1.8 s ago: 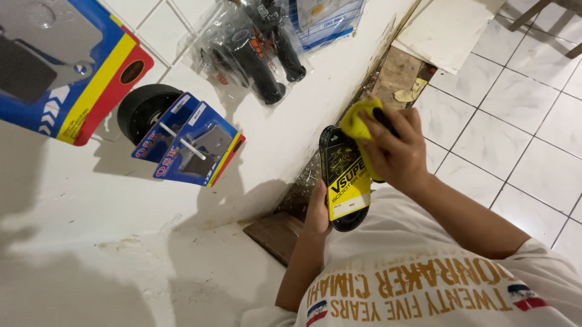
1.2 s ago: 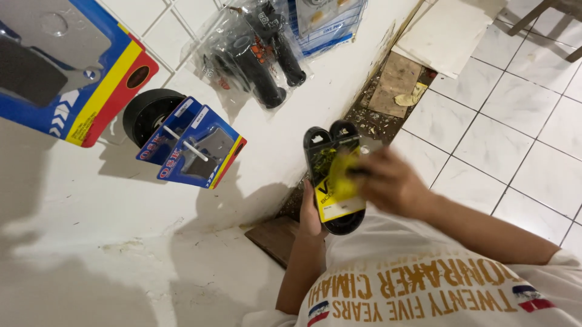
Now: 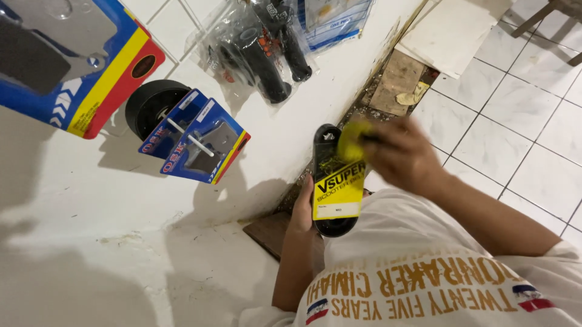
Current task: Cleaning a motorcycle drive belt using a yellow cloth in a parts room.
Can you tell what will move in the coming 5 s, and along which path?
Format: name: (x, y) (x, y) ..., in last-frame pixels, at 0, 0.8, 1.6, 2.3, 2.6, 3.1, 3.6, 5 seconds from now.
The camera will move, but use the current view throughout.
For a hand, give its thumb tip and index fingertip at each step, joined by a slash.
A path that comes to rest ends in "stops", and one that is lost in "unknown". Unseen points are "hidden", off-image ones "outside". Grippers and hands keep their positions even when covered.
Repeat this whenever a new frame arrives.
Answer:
black drive belt in yellow sleeve: (338, 180) (322, 170) (348, 178) (340, 169) (347, 177) (346, 174) (335, 169) (339, 168)
yellow cloth: (356, 139) (340, 193) (344, 153) (337, 201) (348, 161) (337, 188) (338, 201) (340, 212)
left hand: (308, 176)/(340, 172) (292, 177)/(314, 167) (320, 181)/(336, 172) (311, 176)/(334, 170) (316, 179)/(339, 172) (316, 177)/(338, 172) (308, 172)/(332, 164) (310, 165)/(344, 163)
right hand: (362, 163)/(352, 152) (357, 206)/(339, 191) (354, 179)/(342, 159) (352, 208)/(336, 193) (357, 180)/(345, 163) (350, 202)/(333, 186) (349, 217)/(336, 206) (358, 222)/(343, 218)

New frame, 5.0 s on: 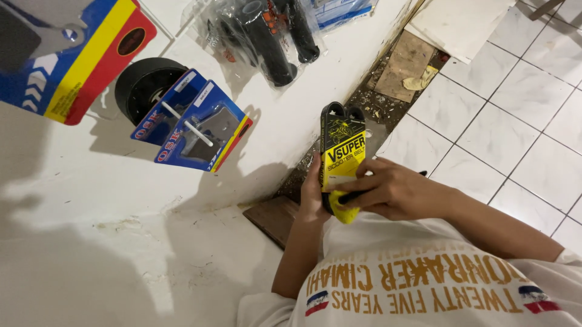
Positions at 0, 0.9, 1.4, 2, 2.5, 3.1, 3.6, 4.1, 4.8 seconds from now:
black drive belt in yellow sleeve: (343, 158) (342, 159) (337, 158) (339, 158) (333, 154) (360, 164) (332, 155) stops
yellow cloth: (344, 205) (352, 210) (368, 188) (354, 210) (344, 200) (348, 161) (355, 206) (363, 189) (340, 199)
left hand: (313, 154)/(348, 154) (312, 155)/(343, 150) (309, 154)/(337, 147) (308, 158)/(340, 152) (308, 159)/(335, 150) (333, 169)/(351, 157) (302, 156)/(335, 148) (302, 154)/(332, 149) (304, 159)/(332, 150)
right hand: (361, 216)/(347, 212) (366, 220)/(354, 218) (386, 199)/(373, 192) (366, 219)/(354, 216) (357, 212)/(338, 202) (362, 177)/(346, 162) (370, 214)/(357, 208) (377, 198)/(365, 191) (354, 209)/(336, 199)

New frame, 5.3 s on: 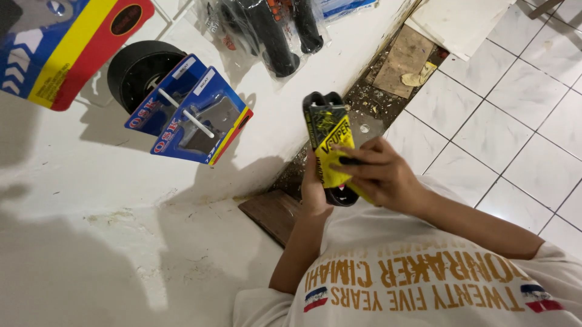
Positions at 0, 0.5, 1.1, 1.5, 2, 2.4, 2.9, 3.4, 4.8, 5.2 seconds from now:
black drive belt in yellow sleeve: (331, 147) (321, 146) (325, 146) (329, 145) (345, 147) (326, 147) (340, 152) (345, 156) (340, 174) (337, 171)
yellow cloth: (343, 169) (354, 193) (346, 203) (338, 188) (341, 168) (341, 204) (362, 161) (336, 175) (329, 109) (333, 98)
left hand: (307, 153)/(333, 143) (292, 148)/(326, 136) (297, 152)/(330, 140) (301, 152)/(329, 142) (321, 159)/(341, 151) (300, 151)/(331, 141) (308, 154)/(335, 147) (314, 160)/(340, 154) (310, 173)/(334, 164) (315, 175)/(335, 168)
right hand: (348, 188)/(336, 174) (371, 204)/(359, 195) (362, 211)/(347, 203) (350, 200)/(334, 189) (353, 183)/(335, 169) (356, 212)/(342, 205) (378, 175)/(367, 164) (353, 192)/(348, 183) (341, 125)/(328, 103) (344, 117)/(333, 94)

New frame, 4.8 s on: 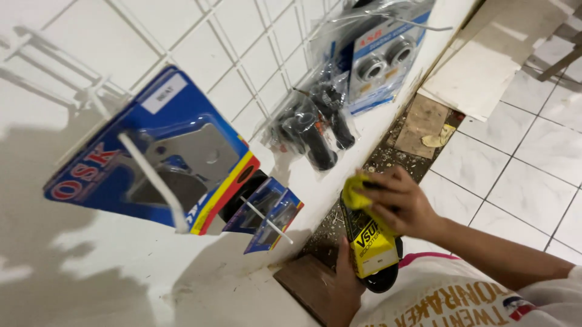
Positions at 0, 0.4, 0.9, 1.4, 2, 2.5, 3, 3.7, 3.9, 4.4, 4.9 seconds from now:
black drive belt in yellow sleeve: (370, 238) (367, 235) (370, 235) (373, 235) (378, 242) (370, 240) (354, 233) (361, 234) (347, 228) (341, 224) (354, 221)
yellow cloth: (360, 193) (362, 185) (372, 198) (376, 239) (398, 195) (390, 221) (385, 248) (389, 207) (379, 249) (382, 262) (380, 263)
left hand: (342, 239)/(364, 228) (347, 241)/(364, 231) (350, 243)/(367, 229) (356, 250)/(364, 225) (360, 252)/(370, 230) (347, 249)/(367, 232) (332, 245)/(351, 228) (336, 244)/(356, 231) (323, 240)/(343, 223) (317, 233)/(344, 210) (330, 232)/(355, 220)
right hand: (372, 206)/(359, 190) (373, 200)/(363, 184) (388, 216)/(375, 195) (392, 249)/(377, 240) (409, 208)/(400, 188) (410, 238)/(405, 235) (402, 262)/(384, 251) (400, 223)/(389, 205) (401, 260)/(384, 250) (401, 273)/(380, 264) (401, 275)/(382, 266)

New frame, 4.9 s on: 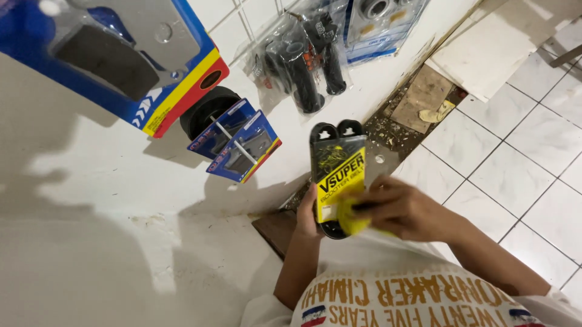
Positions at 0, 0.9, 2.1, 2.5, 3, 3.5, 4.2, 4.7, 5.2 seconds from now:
black drive belt in yellow sleeve: (338, 178) (352, 191) (353, 191) (354, 191) (358, 191) (360, 192) stops
yellow cloth: (355, 213) (379, 148) (374, 160) (359, 183) (367, 171) (384, 163) (385, 170) (386, 173) (394, 173)
left hand: (313, 185)/(339, 177) (327, 194)/(350, 189) (331, 192)/(354, 183) (332, 192)/(356, 183) (333, 192)/(356, 184) (339, 199)/(357, 187) (343, 201)/(354, 178) (335, 200)/(360, 189) (333, 202)/(358, 190)
right hand: (373, 228)/(356, 216) (393, 163)/(387, 145) (383, 173)/(378, 153) (370, 196)/(364, 185) (381, 184)/(372, 167) (395, 178)/(390, 159) (397, 184)/(389, 167) (394, 188)/(388, 169) (410, 187)/(400, 171)

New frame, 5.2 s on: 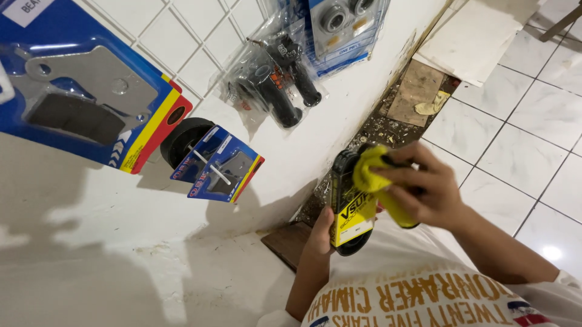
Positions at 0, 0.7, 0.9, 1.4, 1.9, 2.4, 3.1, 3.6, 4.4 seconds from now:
black drive belt in yellow sleeve: (355, 201) (346, 200) (345, 198) (342, 197) (339, 196) (334, 196) (329, 191) (342, 185) (337, 190)
yellow cloth: (375, 175) (368, 180) (379, 155) (363, 178) (375, 151) (356, 184) (378, 181) (359, 232) (357, 234)
left hand: (328, 210)/(353, 195) (317, 209)/(338, 194) (317, 208)/(340, 190) (313, 207)/(339, 197) (311, 207)/(335, 195) (306, 207)/(328, 193) (307, 187)/(344, 177) (327, 185)/(331, 169) (322, 189)/(323, 171)
right hand: (393, 187)/(380, 173) (387, 192)/(374, 176) (393, 168)/(385, 147) (381, 190)/(368, 176) (391, 160)/(381, 144) (372, 193)/(359, 181) (395, 190)/(380, 176) (382, 240)/(362, 231) (376, 241)/(363, 233)

